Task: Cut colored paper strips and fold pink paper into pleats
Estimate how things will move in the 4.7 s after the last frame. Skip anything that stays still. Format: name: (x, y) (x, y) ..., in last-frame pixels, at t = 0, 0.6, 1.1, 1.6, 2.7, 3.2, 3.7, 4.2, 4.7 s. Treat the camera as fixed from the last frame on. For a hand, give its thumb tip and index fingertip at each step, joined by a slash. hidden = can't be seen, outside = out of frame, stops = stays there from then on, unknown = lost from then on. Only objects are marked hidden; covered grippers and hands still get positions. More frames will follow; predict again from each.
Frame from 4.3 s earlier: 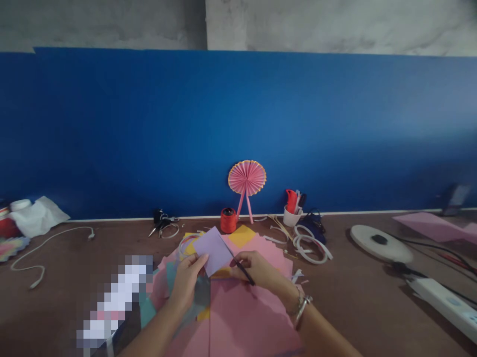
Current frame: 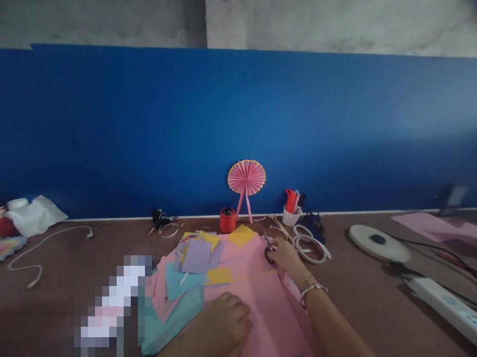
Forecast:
thin purple paper strip: (232, 259) (232, 259) (231, 264) (225, 283) (224, 272) (223, 269) (225, 283) stops
right hand: (270, 251)/(270, 247) (229, 260)/(227, 262) (240, 263)/(240, 268) (240, 275)/(239, 279) (230, 278)/(229, 277) (231, 272)/(232, 276) (243, 278)/(246, 284) stops

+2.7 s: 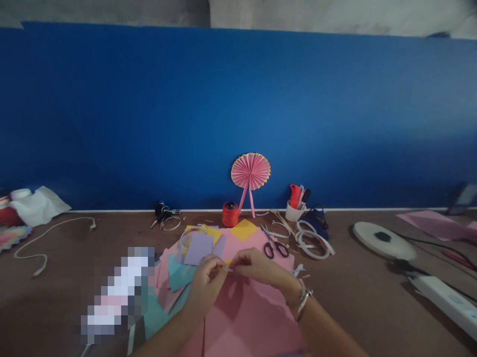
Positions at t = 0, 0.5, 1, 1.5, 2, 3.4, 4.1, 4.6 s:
thin purple paper strip: (226, 266) (225, 262) (227, 276) (228, 277) (229, 276) (230, 276) stops
left hand: (225, 265)/(226, 274) (223, 262)/(226, 270) (222, 296)/(231, 300) (220, 294)/(231, 298) (220, 294)/(231, 298) (225, 297)/(230, 296) (225, 294)/(232, 282) (225, 294)/(232, 282)
right hand: (233, 271)/(231, 270) (233, 266)/(234, 270) (245, 272)/(248, 278) (244, 271)/(247, 275) (245, 271)/(247, 277) (243, 272)/(242, 277) (258, 272)/(257, 273) (259, 273)/(257, 275)

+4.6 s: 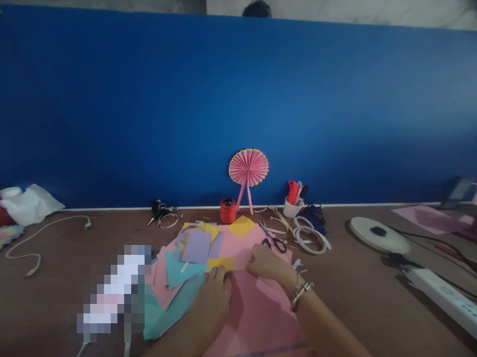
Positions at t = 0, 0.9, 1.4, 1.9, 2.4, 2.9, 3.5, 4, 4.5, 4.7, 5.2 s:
purple paper square: (198, 247) (198, 247) (198, 247) (198, 247) (198, 247) (198, 247) (200, 238) (201, 230) (207, 233) stops
black-handled scissors: (271, 239) (271, 239) (271, 239) (271, 239) (271, 239) (272, 239) (273, 233) (248, 249) (239, 253) stops
pink sheet with colored trim: (250, 311) (250, 311) (250, 311) (250, 311) (250, 311) (249, 301) stops
thin purple paper strip: (230, 272) (230, 272) (230, 272) (230, 272) (230, 272) (230, 270) (220, 272) stops
left hand: (223, 290)/(231, 278) (221, 291)/(230, 277) (222, 289)/(231, 276) (222, 290)/(230, 275) (220, 290)/(231, 276) (223, 280)/(232, 279) unknown
right hand: (257, 269)/(255, 271) (257, 267)/(255, 266) (260, 266)/(259, 264) (264, 265)/(263, 264) (272, 261)/(270, 257) (277, 241)/(274, 245) (277, 237)/(274, 233) (237, 253)/(237, 248) (229, 258)/(231, 257) stops

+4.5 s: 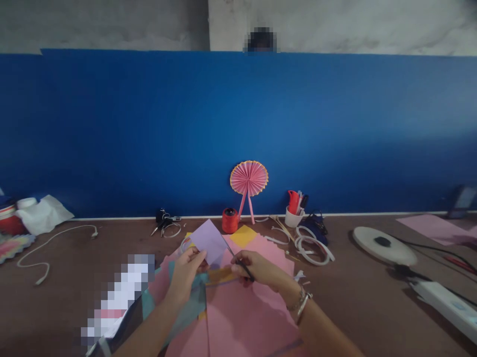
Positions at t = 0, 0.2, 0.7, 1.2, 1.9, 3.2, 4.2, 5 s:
black-handled scissors: (240, 263) (240, 262) (240, 261) (240, 262) (241, 261) (241, 263) (246, 266) (266, 249)
right hand: (231, 268)/(233, 267) (230, 268)/(233, 267) (232, 268)/(234, 266) (231, 271)/(234, 266) (231, 271)/(234, 267) (231, 274)/(236, 269) (250, 282)/(246, 278) (263, 261)/(262, 259)

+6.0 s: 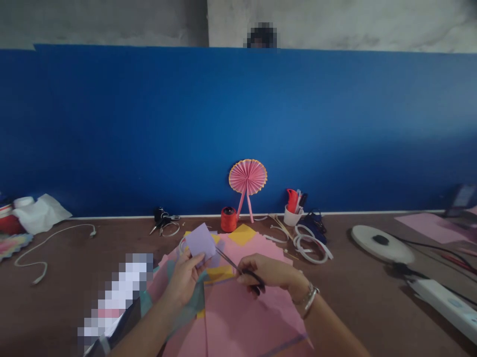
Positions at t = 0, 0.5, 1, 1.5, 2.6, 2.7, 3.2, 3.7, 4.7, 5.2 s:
purple paper square: (201, 243) (209, 247) (211, 247) (212, 247) (210, 252) stops
black-handled scissors: (238, 268) (244, 263) (247, 264) (246, 264) (265, 246) stops
thin purple paper strip: hidden hidden hidden hidden hidden hidden (226, 265) (225, 262) (259, 270) (258, 279)
right hand: (238, 283)/(241, 283) (246, 278)/(244, 274) (252, 281)/(248, 276) (251, 281)/(247, 276) (269, 251)/(269, 247) (268, 251)/(269, 247) (250, 254)/(245, 259) (228, 262)/(228, 261) (270, 267)/(270, 273) (273, 273)/(265, 280)

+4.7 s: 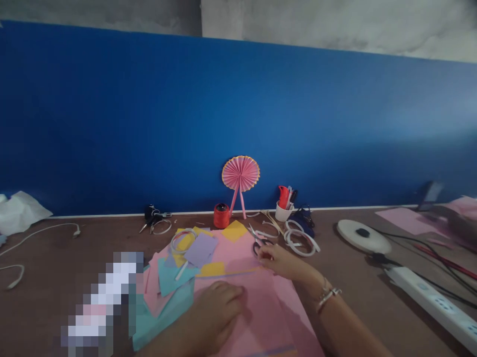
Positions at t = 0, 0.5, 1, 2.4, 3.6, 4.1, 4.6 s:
left hand: (237, 319)/(247, 315) (253, 309)/(256, 301) (251, 304)/(255, 300) stops
right hand: (262, 261)/(262, 267) (264, 267)/(257, 274) (264, 265)/(254, 268) (262, 268)/(251, 261) stops

